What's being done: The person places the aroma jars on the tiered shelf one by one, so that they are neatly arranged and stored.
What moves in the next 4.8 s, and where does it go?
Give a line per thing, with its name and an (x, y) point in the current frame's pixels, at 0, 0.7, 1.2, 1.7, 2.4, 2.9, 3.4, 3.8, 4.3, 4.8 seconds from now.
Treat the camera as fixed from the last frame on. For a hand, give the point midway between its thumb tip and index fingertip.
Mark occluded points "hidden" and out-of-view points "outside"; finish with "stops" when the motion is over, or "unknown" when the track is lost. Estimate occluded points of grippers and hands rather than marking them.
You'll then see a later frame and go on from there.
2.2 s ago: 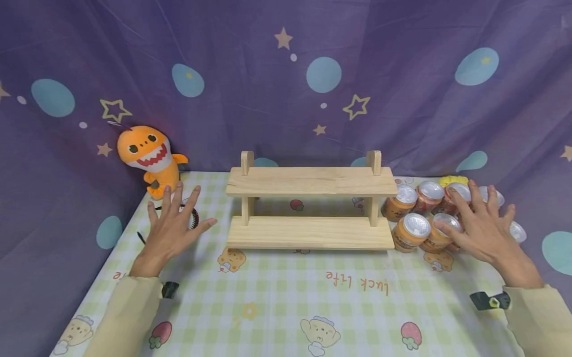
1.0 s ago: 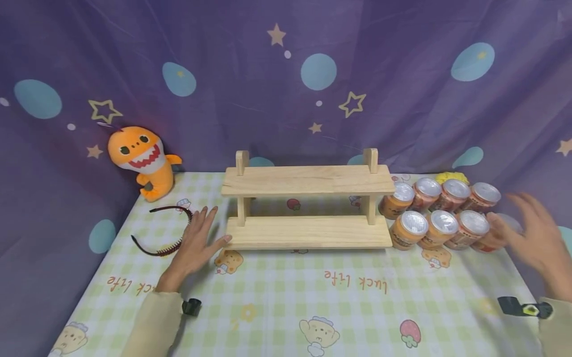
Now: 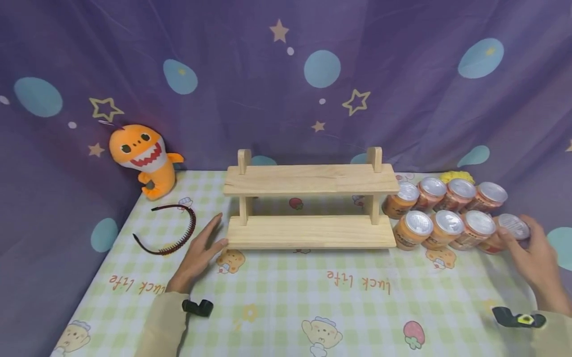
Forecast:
orange aroma jar with silver lid: (503, 233) (502, 232) (502, 232) (503, 232) (523, 224) (513, 202) (503, 177) (451, 166) (381, 158) (328, 157)
right hand: (504, 224) (507, 223) (507, 223) (507, 224) (527, 212) unknown

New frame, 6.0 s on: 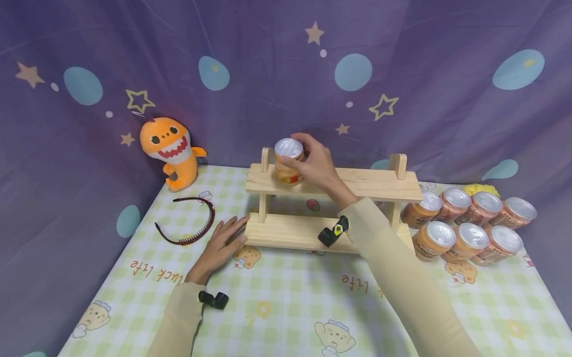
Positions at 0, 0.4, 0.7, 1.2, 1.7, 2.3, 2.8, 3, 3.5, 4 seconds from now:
right hand: (279, 148) (273, 148) (286, 145) (338, 153) (413, 175) (502, 202) (530, 224) (521, 230) (499, 234) (492, 234)

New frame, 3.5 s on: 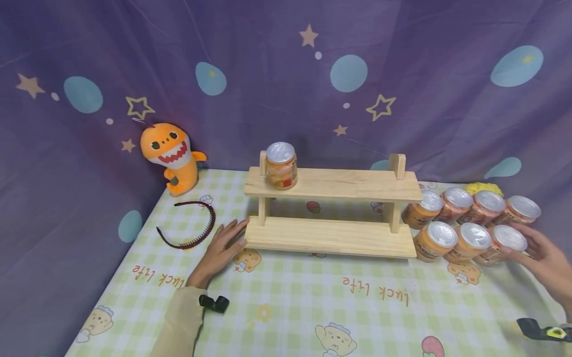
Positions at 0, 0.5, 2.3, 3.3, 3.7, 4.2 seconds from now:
orange aroma jar with silver lid: (500, 244) (500, 244) hidden hidden (477, 168) (425, 152)

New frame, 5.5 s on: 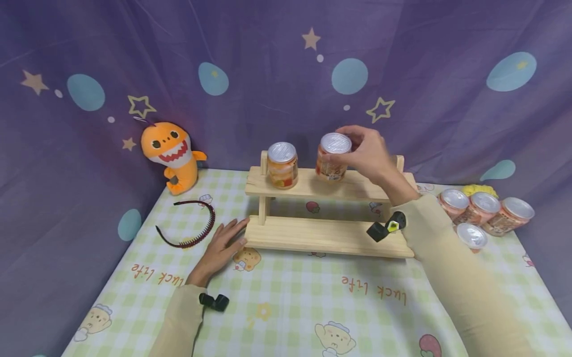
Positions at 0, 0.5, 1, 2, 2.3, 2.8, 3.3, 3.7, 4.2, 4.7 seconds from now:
orange aroma jar with silver lid: (333, 157) (320, 164) stops
right hand: (324, 145) (310, 153) (308, 155) (406, 155) (457, 170) (477, 203) (466, 229) (458, 234) (460, 234) (470, 231)

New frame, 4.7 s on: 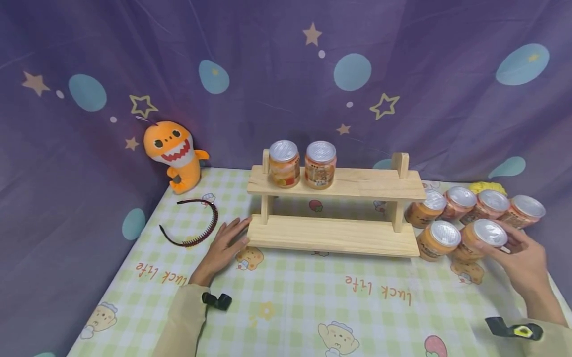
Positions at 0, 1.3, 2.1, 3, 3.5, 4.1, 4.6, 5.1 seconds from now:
orange aroma jar with silver lid: (480, 240) (495, 191) (433, 155) (376, 158) (359, 164) stops
right hand: (477, 230) (497, 177) (431, 143) (368, 147) (352, 152) (348, 156) (356, 152) (389, 154)

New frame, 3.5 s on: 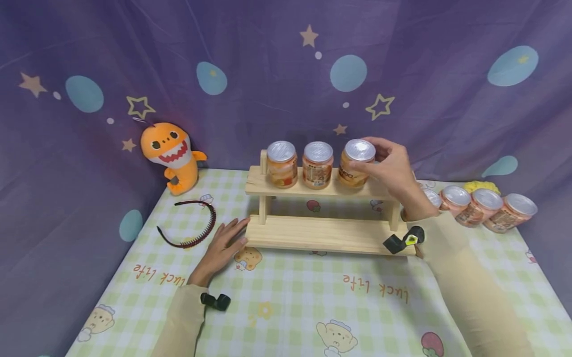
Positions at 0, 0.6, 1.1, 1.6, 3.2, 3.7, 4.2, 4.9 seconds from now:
orange aroma jar with silver lid: (432, 239) (432, 239) (432, 239) (432, 239) (432, 239) (435, 238) (435, 239) (452, 230)
right hand: (348, 152) (345, 156) (353, 153) (385, 153) (438, 223) (429, 229) (429, 230) (451, 220)

